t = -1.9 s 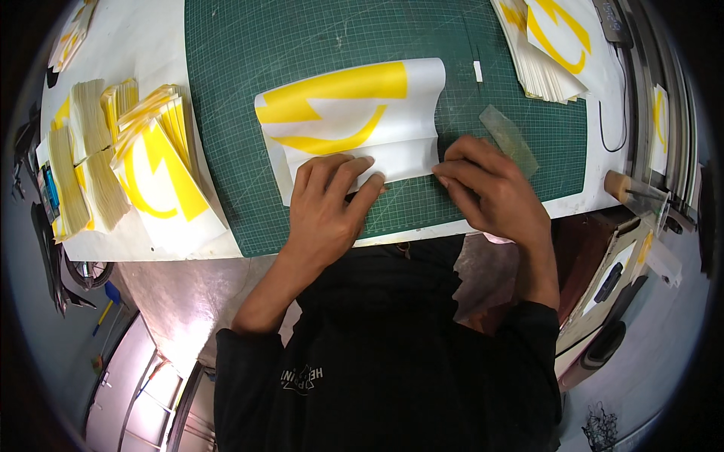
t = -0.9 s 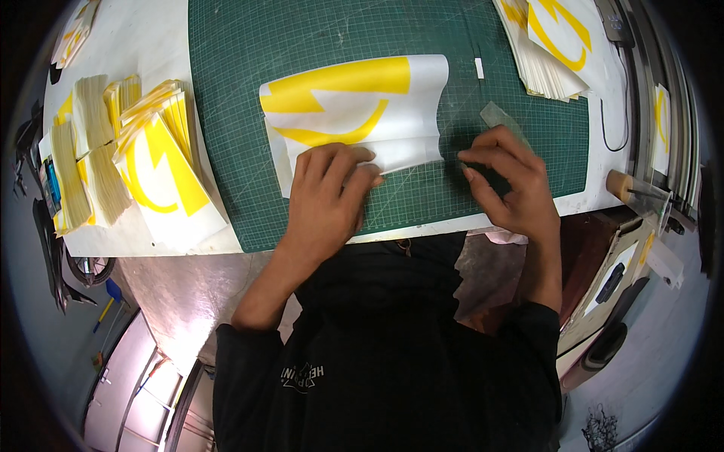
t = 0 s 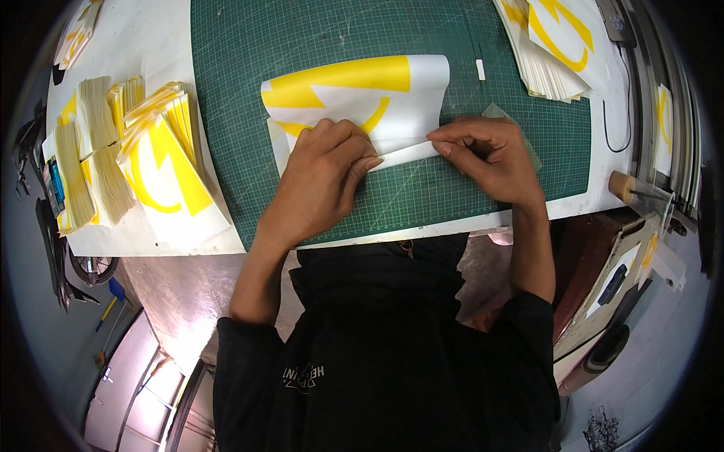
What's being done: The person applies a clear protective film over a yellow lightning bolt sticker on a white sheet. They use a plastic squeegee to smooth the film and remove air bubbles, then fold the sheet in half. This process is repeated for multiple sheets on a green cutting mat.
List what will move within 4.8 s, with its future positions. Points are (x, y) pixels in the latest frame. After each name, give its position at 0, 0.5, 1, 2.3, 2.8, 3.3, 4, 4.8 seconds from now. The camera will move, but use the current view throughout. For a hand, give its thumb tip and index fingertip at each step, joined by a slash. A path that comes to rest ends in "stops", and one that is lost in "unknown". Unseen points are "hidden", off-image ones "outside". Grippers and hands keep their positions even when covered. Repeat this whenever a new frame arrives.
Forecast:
right hand: (440, 147)/(428, 137) (440, 147)/(433, 138) (443, 147)/(435, 145) (443, 155)/(436, 150) stops

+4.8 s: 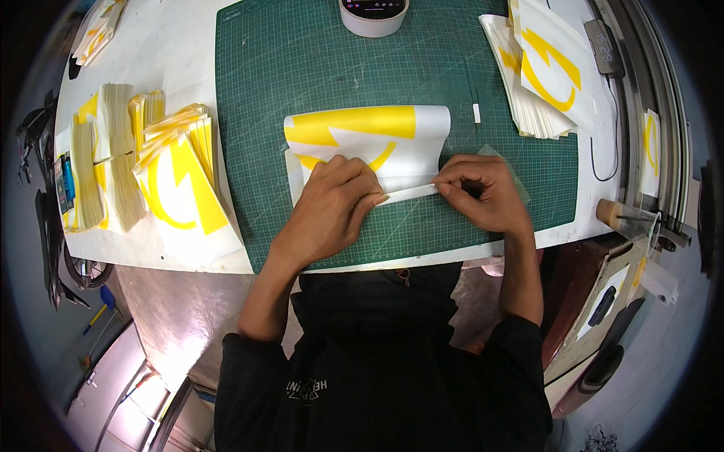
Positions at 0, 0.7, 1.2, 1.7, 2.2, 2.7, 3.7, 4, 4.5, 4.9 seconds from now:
white sheet with yellow lightning logo: (366, 156) (368, 156) (367, 155) (358, 163) (362, 160) (357, 154) (358, 153) (363, 151) (365, 169) (367, 180)
left hand: (375, 200)/(373, 194) (375, 200)/(373, 195) (377, 202)/(375, 194) (326, 226)/(336, 205) (305, 215)/(320, 193) (316, 224)/(319, 178) (313, 221)/(295, 109) (335, 209)/(322, 120) (328, 201)/(341, 183) (354, 239)/(352, 213)
right hand: (440, 189)/(436, 187) (443, 193)/(434, 187) (445, 197)/(435, 174) (412, 224)/(420, 216) (414, 206)/(425, 197) (390, 210)/(384, 169) (410, 160)/(419, 88) (395, 204)/(381, 140) (418, 197)/(403, 179) (406, 228)/(401, 215)

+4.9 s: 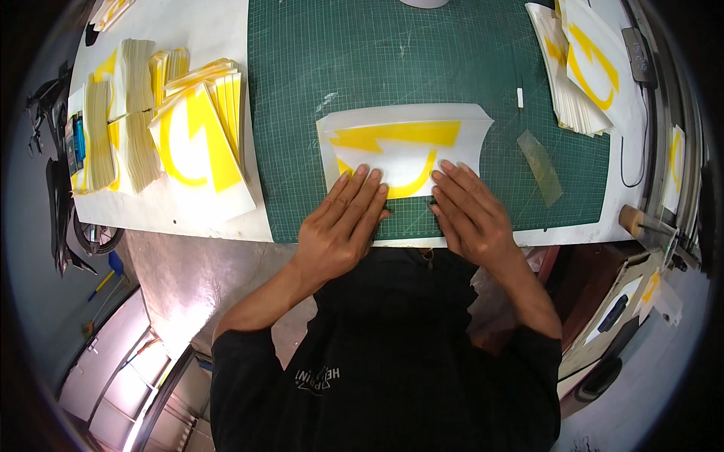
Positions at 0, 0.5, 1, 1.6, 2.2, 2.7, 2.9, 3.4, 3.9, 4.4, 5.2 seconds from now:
left hand: (383, 214)/(384, 186) (378, 212)/(382, 187) (378, 216)/(383, 186) (351, 212)/(347, 179) (447, 239)/(430, 174) (416, 203)/(422, 173) (414, 204)/(422, 178) (413, 212)/(417, 193) (417, 204)/(420, 172) (409, 188)/(381, 139) (396, 183)/(357, 122)
right hand: (438, 207)/(434, 192) (436, 206)/(435, 190) (436, 209)/(434, 188) (469, 202)/(473, 173) (421, 135)/(428, 126) (424, 135)/(431, 130) (423, 157)/(421, 141) (404, 160)/(396, 134) (398, 123)/(407, 112) (394, 122)/(407, 103) (378, 195)/(392, 125)

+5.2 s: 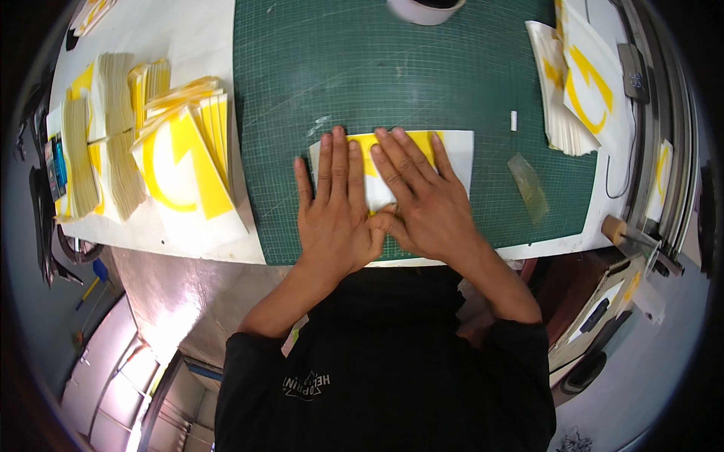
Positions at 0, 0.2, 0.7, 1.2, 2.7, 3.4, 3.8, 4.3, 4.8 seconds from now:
white sheet with yellow lightning logo: (390, 175) (394, 176) (427, 133) (428, 138) (452, 149) (423, 142) stops
clear plastic squeegee: (528, 188) (528, 188) (527, 188) (438, 188) (410, 208) (463, 214) (418, 147) (429, 227) (416, 194)
left hand: (388, 204)/(349, 143) (388, 201)/(345, 143) (421, 181)/(373, 128) (410, 198)/(355, 136) (415, 141)/(432, 118) (400, 186)/(407, 128) (389, 180)/(395, 112) (383, 191)/(400, 123) (393, 213)/(400, 123)
right hand: (370, 218)/(384, 146) (424, 192)/(446, 133) (517, 191)/(538, 180) (446, 204)/(449, 185) (419, 206)/(409, 182) (474, 217)/(477, 203) (436, 165)/(424, 143) (440, 230)/(430, 224) (427, 207)/(417, 182)

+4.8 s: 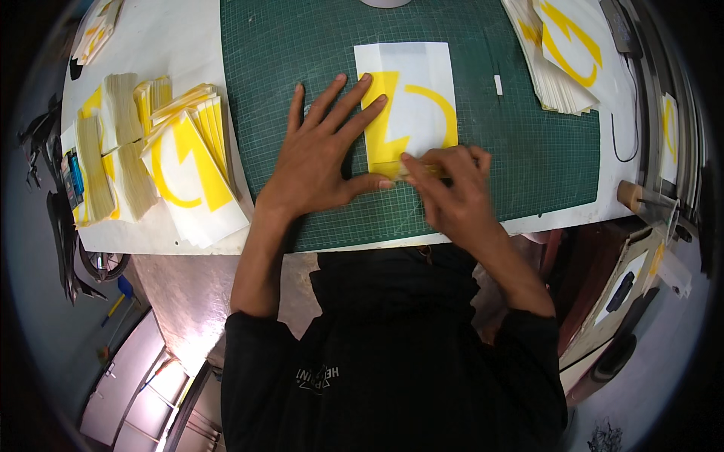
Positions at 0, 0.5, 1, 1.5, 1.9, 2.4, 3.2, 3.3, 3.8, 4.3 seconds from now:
white sheet with yellow lightning logo: (409, 115) (389, 110) (384, 188) (167, 196) stops
clear plastic squeegee: (411, 171) (511, 120) (532, 127) stops
white sheet with yellow lightning logo: (572, 41) (572, 41) (572, 41) (572, 41) (569, 51) (551, 65) (371, 149) (374, 138) (387, 164) (379, 154)
left hand: (390, 192)/(384, 103) (389, 178)/(367, 121) (358, 171)/(343, 131) (172, 202)/(147, 197) (256, 191)/(230, 169) (412, 168)/(406, 131) (288, 150)/(295, 123) (288, 148)/(287, 121) (326, 160)/(316, 136) (319, 154)/(309, 128)
right hand: (425, 185)/(408, 157) (506, 138)/(520, 113) (463, 173)/(477, 149) (550, 113)/(576, 90) (562, 108)/(567, 83) (547, 125)/(548, 110) (454, 132)/(456, 125) (467, 132)/(470, 133) (485, 145)/(490, 144) (460, 145)/(469, 143)

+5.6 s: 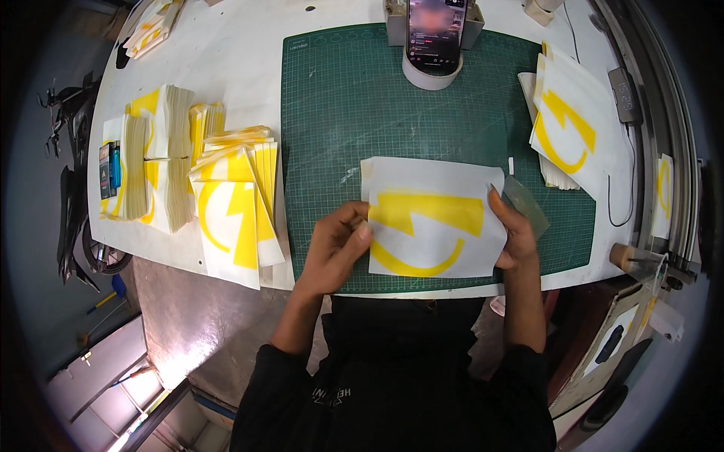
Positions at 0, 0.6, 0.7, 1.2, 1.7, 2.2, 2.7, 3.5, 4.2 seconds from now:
white sheet with yellow lightning logo: (432, 217) (428, 209) (430, 203) (438, 168) (424, 160) (418, 162) (417, 160) (417, 157) (413, 174)
left hand: (377, 230)/(376, 209) (392, 226)/(405, 213) (385, 211)/(400, 207) (381, 199)/(366, 143) (368, 178)/(343, 143) (414, 231)/(419, 196) (417, 231)/(416, 194) (401, 240)/(388, 191) (386, 226)/(387, 166)
right hand: (495, 192)/(463, 183) (498, 183)/(461, 178) (507, 187)/(467, 180) (464, 211)/(477, 176) (459, 179)/(483, 152) (472, 174)/(496, 148) (449, 230)/(456, 206) (477, 230)/(482, 210) (437, 221)/(439, 168)

